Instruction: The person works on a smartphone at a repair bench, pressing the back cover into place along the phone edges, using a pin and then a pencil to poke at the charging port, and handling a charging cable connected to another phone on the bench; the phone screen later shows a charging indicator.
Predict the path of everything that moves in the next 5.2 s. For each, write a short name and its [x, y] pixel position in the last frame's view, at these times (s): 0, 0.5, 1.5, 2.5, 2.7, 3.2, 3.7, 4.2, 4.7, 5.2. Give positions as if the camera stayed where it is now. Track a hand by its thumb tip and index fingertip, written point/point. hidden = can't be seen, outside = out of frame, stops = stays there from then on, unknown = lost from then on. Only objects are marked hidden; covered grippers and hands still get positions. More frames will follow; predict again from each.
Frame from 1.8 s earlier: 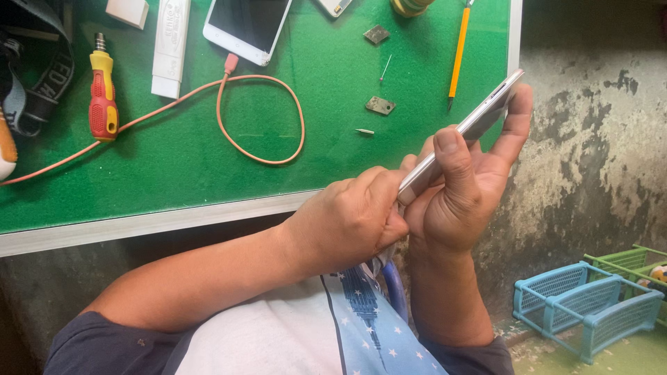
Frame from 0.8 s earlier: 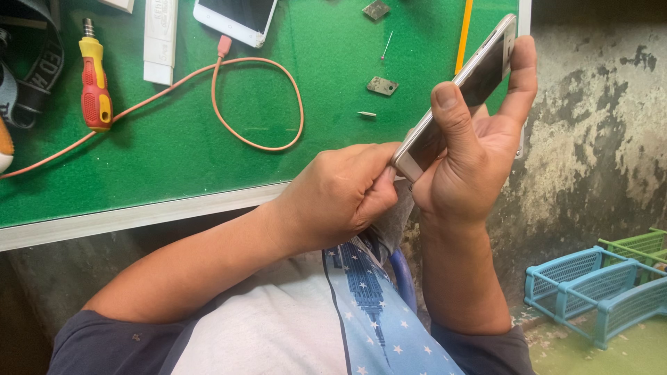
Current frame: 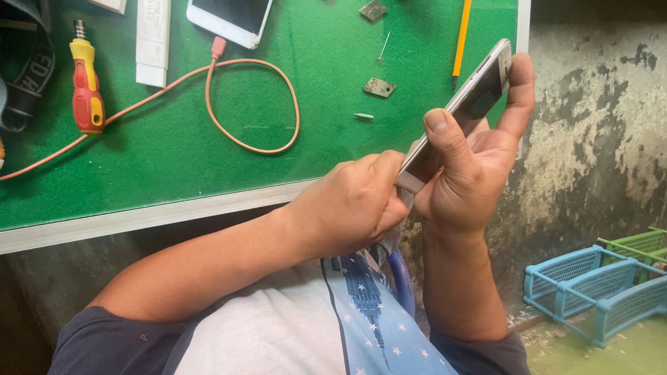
white and gold smartphone: [456, 117] [459, 113] [445, 111] [453, 117] [454, 119] [425, 154] [421, 161] [425, 161] [428, 170] [417, 181]
left hand: [399, 197]/[392, 175] [398, 214]/[401, 183] [393, 195]/[399, 178] [402, 204]/[387, 187] [400, 208]/[392, 186] [379, 237]/[368, 220] [374, 232]/[364, 222] [379, 239]/[370, 226] [360, 226]/[375, 185] [372, 183]/[396, 157]
right hand: [435, 117]/[514, 61] [441, 122]/[513, 58] [440, 111]/[484, 57] [433, 116]/[503, 54] [431, 121]/[507, 53] [404, 155]/[473, 98] [397, 161]/[468, 113] [410, 164]/[473, 117] [395, 189]/[497, 115] [370, 207]/[462, 137]

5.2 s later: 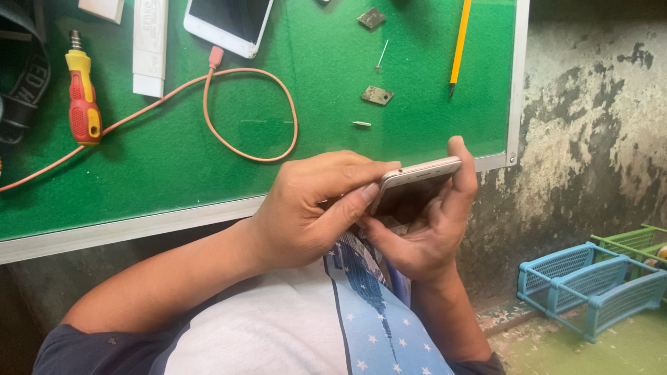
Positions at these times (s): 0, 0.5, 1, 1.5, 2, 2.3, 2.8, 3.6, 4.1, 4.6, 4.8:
white and gold smartphone: [412, 191] [408, 200] [400, 198] [357, 191] [242, 155] [238, 146] [319, 136] [346, 131] [336, 121] [345, 125] [347, 121]
small silver screwdriver bit: [362, 124] [362, 124] [362, 124] [362, 124] [362, 124] [362, 128] [394, 136] hidden hidden hidden hidden
left hand: [367, 193]/[391, 167] [355, 202]/[381, 179] [361, 195]/[385, 170] [332, 197]/[341, 130] [195, 159]/[277, 94] [171, 134]/[284, 118] [280, 81]/[354, 119] [319, 82]/[375, 122] [316, 81]/[358, 110] [328, 84]/[365, 114] [333, 85]/[367, 114]
right hand: [366, 214]/[457, 146] [357, 214]/[454, 166] [355, 222]/[442, 143] [346, 202]/[392, 115] [403, 139]/[406, 119] [372, 138]/[372, 121] [403, 133]/[410, 128] [363, 214]/[363, 200] [390, 215]/[371, 196] [376, 197]/[378, 189] [386, 195]/[376, 188]

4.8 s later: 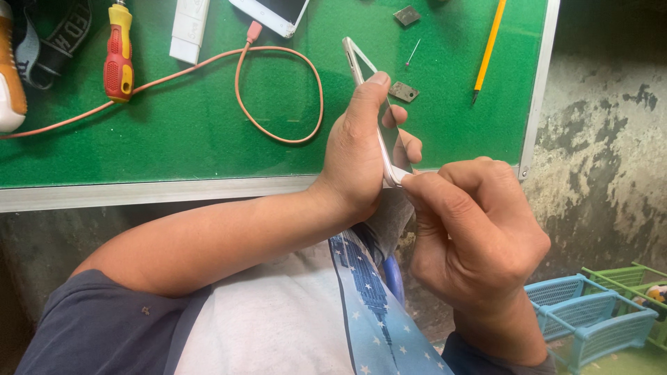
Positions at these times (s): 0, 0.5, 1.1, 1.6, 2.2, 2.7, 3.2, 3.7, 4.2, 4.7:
white and gold smartphone: [380, 115] [379, 114] [387, 114] [393, 123] [392, 121] [391, 117] [387, 115] [387, 111] [379, 107] [373, 105]
left hand: [373, 77]/[398, 111] [373, 82]/[398, 112] [382, 74]/[407, 113] [388, 80]/[415, 123] [381, 79]/[406, 115] [383, 82]/[410, 115] [382, 85]/[403, 114] [378, 87]/[404, 105] [370, 80]/[398, 97] [365, 85]/[395, 99]
right hand: [419, 183]/[415, 172] [417, 184]/[413, 178] [415, 186]/[418, 179] [422, 188]/[429, 184] [412, 187]/[419, 183] [412, 181]/[416, 181] [402, 180]/[408, 179] [409, 182]/[412, 181] [405, 182]/[413, 180] [407, 188]/[405, 178]

